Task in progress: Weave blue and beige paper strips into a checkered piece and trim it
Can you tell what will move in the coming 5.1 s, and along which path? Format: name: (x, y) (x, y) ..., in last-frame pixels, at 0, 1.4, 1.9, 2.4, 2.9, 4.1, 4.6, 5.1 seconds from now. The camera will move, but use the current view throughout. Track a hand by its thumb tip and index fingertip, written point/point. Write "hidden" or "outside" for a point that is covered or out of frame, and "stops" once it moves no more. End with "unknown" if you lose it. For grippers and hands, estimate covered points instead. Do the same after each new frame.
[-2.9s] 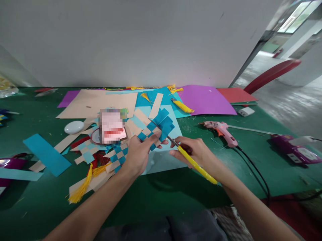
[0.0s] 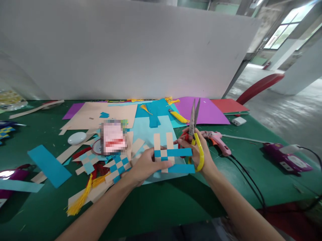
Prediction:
scissors with yellow and red handles: (194, 137) (186, 141) (186, 141) (193, 137) stops
blue and beige woven paper piece: (166, 155) (163, 151) (163, 152) (168, 143) (168, 143) (169, 143) (168, 145) (165, 144)
right hand: (179, 139)/(185, 133) (173, 147)/(178, 138) (173, 148)/(177, 139) (181, 140)/(184, 133) stops

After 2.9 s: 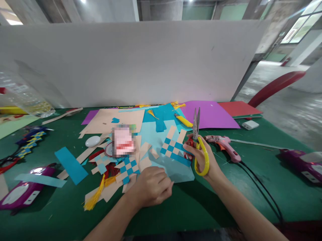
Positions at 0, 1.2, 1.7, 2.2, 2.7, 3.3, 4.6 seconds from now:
blue and beige woven paper piece: (173, 147) (174, 147) (173, 149) (170, 148) (168, 146) (166, 147) (160, 143)
left hand: (171, 182)/(166, 192) (171, 165)/(173, 163) (171, 148)/(168, 147) (169, 149)/(165, 152) (167, 147)/(165, 149) (163, 148)/(163, 149) (157, 138)/(156, 139)

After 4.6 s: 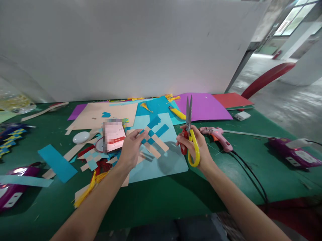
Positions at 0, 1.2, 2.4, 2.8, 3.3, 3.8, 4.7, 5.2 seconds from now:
scissors with yellow and red handles: (190, 133) (190, 130) (198, 133) (186, 133) (177, 121) (198, 125) (191, 139) (191, 139)
blue and beige woven paper piece: (152, 136) (144, 129) (148, 127) (161, 137) (158, 138) (147, 135) (145, 139) (147, 140)
left hand: (148, 131)/(148, 132) (137, 126)/(137, 125) (146, 133)/(143, 132) (155, 148)/(161, 148) (161, 143)/(160, 144) (155, 137)/(155, 139) (154, 142)/(155, 143) (156, 143)/(156, 140)
right hand: (178, 136)/(182, 129) (177, 138)/(183, 126) (187, 131)/(186, 133) (168, 135)/(175, 127) (165, 134)/(166, 124) (186, 130)/(188, 127) (184, 149)/(187, 145) (183, 151)/(188, 144)

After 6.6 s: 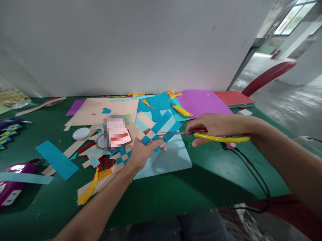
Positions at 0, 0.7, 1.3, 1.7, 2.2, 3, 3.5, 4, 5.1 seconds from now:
scissors with yellow and red handles: (200, 135) (201, 135) (200, 135) (200, 134) (200, 134) (194, 121) (188, 123) (183, 131) (196, 118)
blue and beige woven paper piece: (154, 136) (155, 136) (154, 135) (154, 134) (154, 134) (153, 133) (153, 135) (164, 137) (162, 131)
left hand: (164, 140)/(163, 134) (164, 140)/(162, 138) (164, 139)/(161, 139) (163, 138)/(160, 141) (163, 138)/(160, 138) (164, 138)/(162, 137) (164, 138)/(161, 133) (161, 139)/(162, 139) (166, 135)/(163, 135)
right hand: (194, 145)/(193, 140) (194, 144)/(195, 140) (194, 145)/(195, 140) (193, 145)/(194, 140) (194, 146)/(195, 140) (183, 130)/(183, 122) (174, 129)/(181, 121) (172, 131)/(176, 126) (186, 122)/(186, 116)

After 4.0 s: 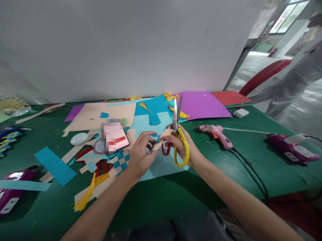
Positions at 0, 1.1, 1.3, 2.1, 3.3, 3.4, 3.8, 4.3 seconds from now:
scissors with yellow and red handles: (177, 134) (188, 121) (200, 117) (194, 139) (191, 138) stops
blue and beige woven paper piece: (158, 141) (156, 135) (148, 134) (148, 133) stops
left hand: (156, 143)/(156, 142) (160, 139)/(158, 138) (157, 137)/(154, 135) (156, 138)/(156, 139) (154, 136)/(153, 138) stops
right hand: (164, 135)/(170, 129) (179, 125)/(180, 119) (192, 119)/(189, 118) (186, 149)/(186, 144) (182, 147)/(183, 142) stops

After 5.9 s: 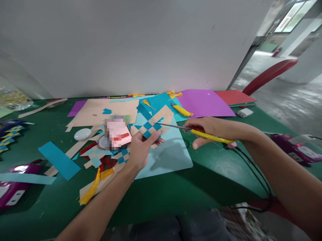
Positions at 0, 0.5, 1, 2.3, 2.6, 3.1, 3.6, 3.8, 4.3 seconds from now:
scissors with yellow and red handles: (196, 133) (200, 131) (184, 131) (188, 127) (191, 126) (199, 121) (202, 130) (196, 132) (194, 132)
blue and beige woven paper piece: (151, 127) (150, 127) (157, 129) (162, 131) (170, 139) (166, 137) stops
left hand: (160, 131)/(158, 134) (160, 130)/(156, 133) (164, 135)/(163, 136) (169, 136)/(170, 137) (165, 133)/(163, 140) (165, 135)/(158, 146) (164, 135)/(161, 142) stops
right hand: (191, 147)/(188, 135) (194, 145)/(191, 135) (173, 130)/(175, 126) (176, 132)/(181, 125) (179, 137)/(182, 127) (188, 135)/(190, 120) (194, 140)/(191, 131) (190, 143)/(188, 134) (187, 143)/(185, 134)

